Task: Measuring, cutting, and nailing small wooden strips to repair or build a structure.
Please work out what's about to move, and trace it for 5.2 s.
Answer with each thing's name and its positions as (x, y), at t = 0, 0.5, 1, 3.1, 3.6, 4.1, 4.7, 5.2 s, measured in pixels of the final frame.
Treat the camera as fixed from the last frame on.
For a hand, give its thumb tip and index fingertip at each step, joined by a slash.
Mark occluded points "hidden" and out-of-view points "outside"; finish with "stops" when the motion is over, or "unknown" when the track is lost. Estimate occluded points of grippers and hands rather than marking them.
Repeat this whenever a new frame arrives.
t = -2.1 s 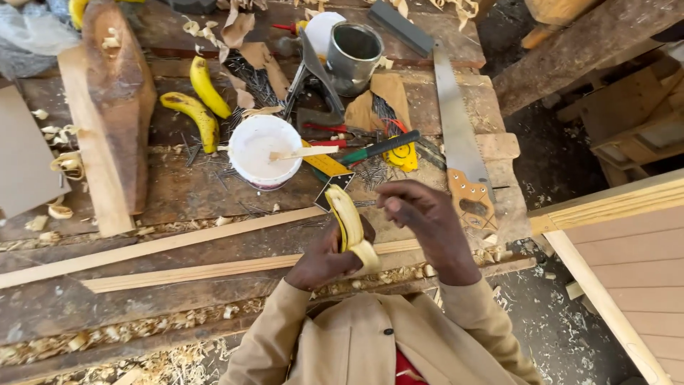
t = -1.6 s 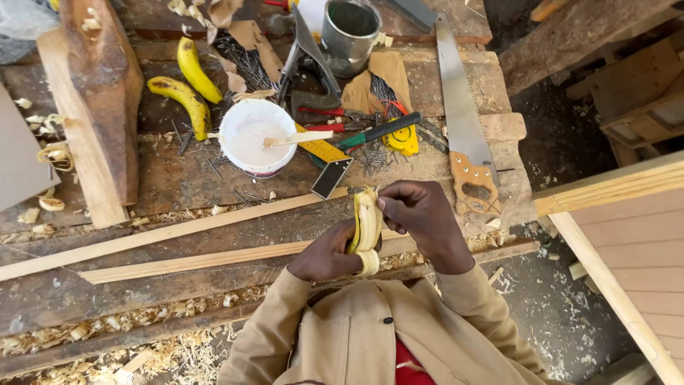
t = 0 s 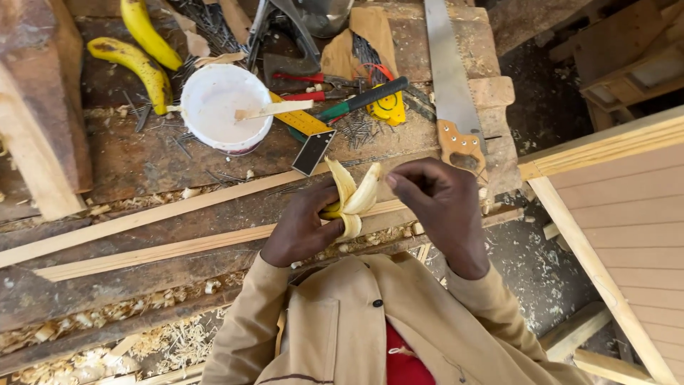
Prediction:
peeled banana: (353, 199) (354, 196) (352, 195) hidden hidden hidden (157, 33) (144, 25)
right hand: (397, 177)/(398, 174) (386, 181)/(391, 183) (396, 182)/(394, 177) (503, 178)/(499, 183) (483, 167)/(482, 168) (472, 162)/(472, 163) (483, 182)/(486, 192) (468, 236)/(467, 234)

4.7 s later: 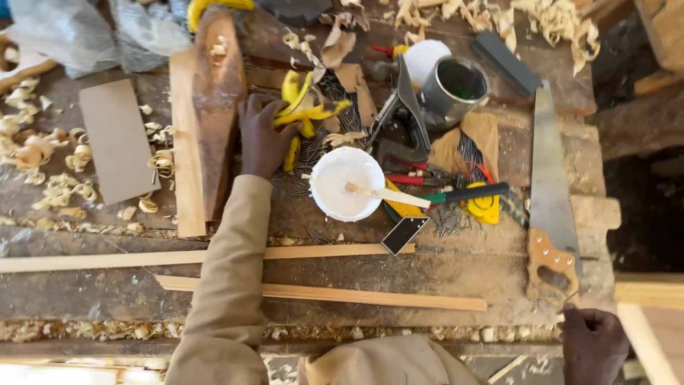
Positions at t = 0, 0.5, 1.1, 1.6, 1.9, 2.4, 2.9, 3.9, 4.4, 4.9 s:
green claw hammer: (454, 196) (454, 196) (454, 196) (454, 196) (454, 196) (454, 196) (446, 190) (537, 317) (529, 323) (540, 332)
left hand: (304, 128)/(287, 105) (273, 249)/(273, 255) (413, 297)/(410, 284) (447, 245)/(452, 222) (436, 230)/(440, 217) (438, 233)/(442, 218) (437, 226)/(442, 216) (437, 214)/(442, 208) (434, 268)/(445, 249) (488, 280)/(491, 280)
right hand: (571, 305)/(572, 316) (536, 352)/(534, 349) (533, 346)/(514, 348) (536, 343)/(525, 358) (558, 307)/(549, 305) (515, 227)/(518, 216) (478, 189)/(475, 182) (530, 338)/(532, 365) (512, 347)/(514, 376) (540, 368)/outside

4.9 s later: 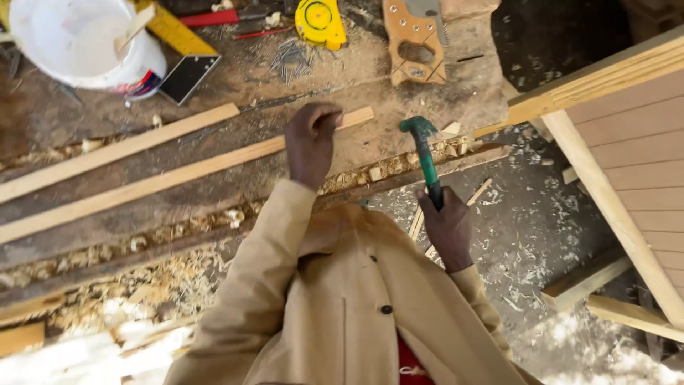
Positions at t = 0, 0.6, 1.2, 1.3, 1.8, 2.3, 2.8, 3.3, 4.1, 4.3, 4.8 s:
green claw hammer: (425, 158) (419, 139) (407, 129) (405, 126) (397, 128) (397, 124) (402, 119) (504, 132) (460, 131) (422, 130) (394, 129)
shorter grooved wooden strip: (184, 173) (211, 165) (216, 166) (217, 165) (224, 162) (222, 158) (216, 152) (240, 155) (208, 166) stops
small steel nail: hidden hidden (373, 112) (373, 111) (372, 112) (369, 112) (383, 112) (397, 113) stops
left hand: (332, 115)/(333, 114) (355, 112)/(355, 112) (366, 110)/(363, 111) (365, 110)/(363, 110) (366, 113)/(365, 111) (365, 115)/(364, 114) (361, 113)/(364, 111) (376, 123)/(378, 110) (340, 147)/(349, 126) (284, 136)/(289, 133) (317, 160)/(317, 155)
right hand: (418, 191)/(430, 206) (440, 185)/(446, 146) (425, 172)/(428, 130) (424, 171)/(427, 129) (419, 173)/(420, 133) (418, 172)/(419, 133) (425, 168)/(427, 130) (498, 176)/(517, 143) (464, 178)/(477, 141) (436, 178)/(443, 137) (410, 179)/(411, 140)

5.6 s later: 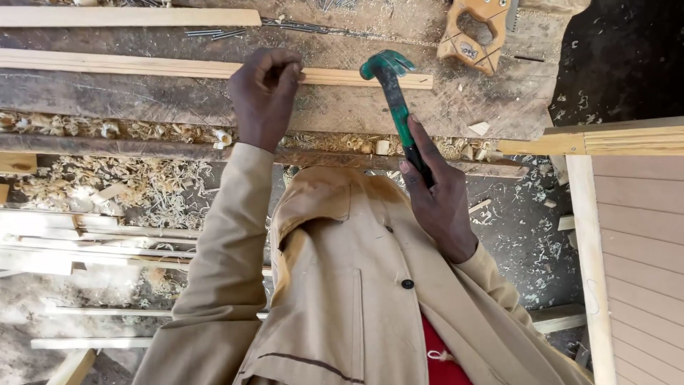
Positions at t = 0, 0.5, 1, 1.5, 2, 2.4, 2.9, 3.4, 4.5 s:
green claw hammer: (398, 109) (354, 105) (346, 97) (349, 96) (408, 121) (433, 143) (393, 130) hidden (271, 108)
shorter grooved wooden strip: (208, 70) (208, 71) (206, 67) (206, 67) (268, 75) (268, 75) (268, 75) (268, 75) (253, 72)
small steel nail: (301, 73) (310, 75) (307, 72) (333, 82) (357, 91) stops
left hand: (296, 65)/(300, 62) (309, 72)/(310, 70) (311, 73)/(311, 70) (311, 72)/(312, 73) (320, 55)/(335, 34) (299, 9)/(303, 9) outside outside (227, 62)/(224, 63)
right hand: (404, 162)/(417, 117) (370, 159)/(374, 113) (361, 153)/(364, 107) (367, 150)/(369, 105) (405, 169)/(421, 127) (428, 191)/(448, 153) (394, 181)/(405, 149) unknown

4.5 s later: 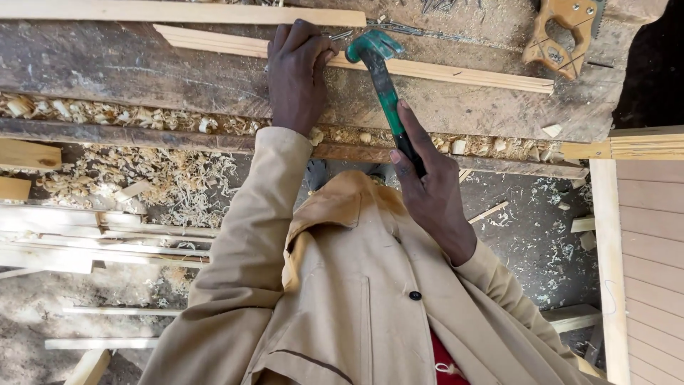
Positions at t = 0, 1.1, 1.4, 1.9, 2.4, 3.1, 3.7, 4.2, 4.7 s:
green claw hammer: (386, 93) (373, 83) (368, 94) (476, 105) (498, 123) (391, 121) (281, 112) (248, 103) (254, 105)
shorter grooved wooden strip: (355, 60) (346, 61) (356, 68) (386, 72) (386, 72) (347, 78) (351, 80) (356, 79) (371, 76)
small steel nail: (332, 49) (334, 51) hidden hidden hidden hidden (347, 78) stops
left hand: (330, 49)/(327, 50) (337, 51)/(332, 52) (337, 52)/(332, 50) (358, 35)/(364, 24) outside/(380, 4) (196, 61)/(198, 61) (206, 61)/(205, 69) (209, 61)/(204, 62) (212, 66)/(211, 72)
right hand: (392, 153)/(406, 105) (382, 140)/(391, 92) (385, 125)/(395, 75) (463, 158)/(488, 119) (486, 171)/(513, 134) (398, 170)/(411, 125) (304, 165)/(303, 113) (273, 148)/(264, 101) (275, 144)/(264, 100)

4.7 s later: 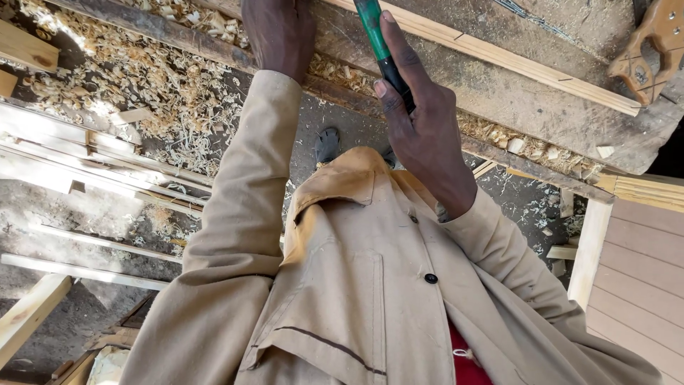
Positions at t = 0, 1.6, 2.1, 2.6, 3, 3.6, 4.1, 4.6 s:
green claw hammer: (376, 32) (366, 31) (364, 41) (428, 29) outside outside outside outside
shorter grooved wooden strip: (465, 45) (467, 47) (466, 44) (465, 42) (464, 39) (452, 43) (441, 39) (447, 52)
right hand: (378, 83)/(394, 28) (374, 83)/(381, 25) (372, 82)/(383, 35) (428, 66)/(449, 20) (559, 0)/outside outside outside outside

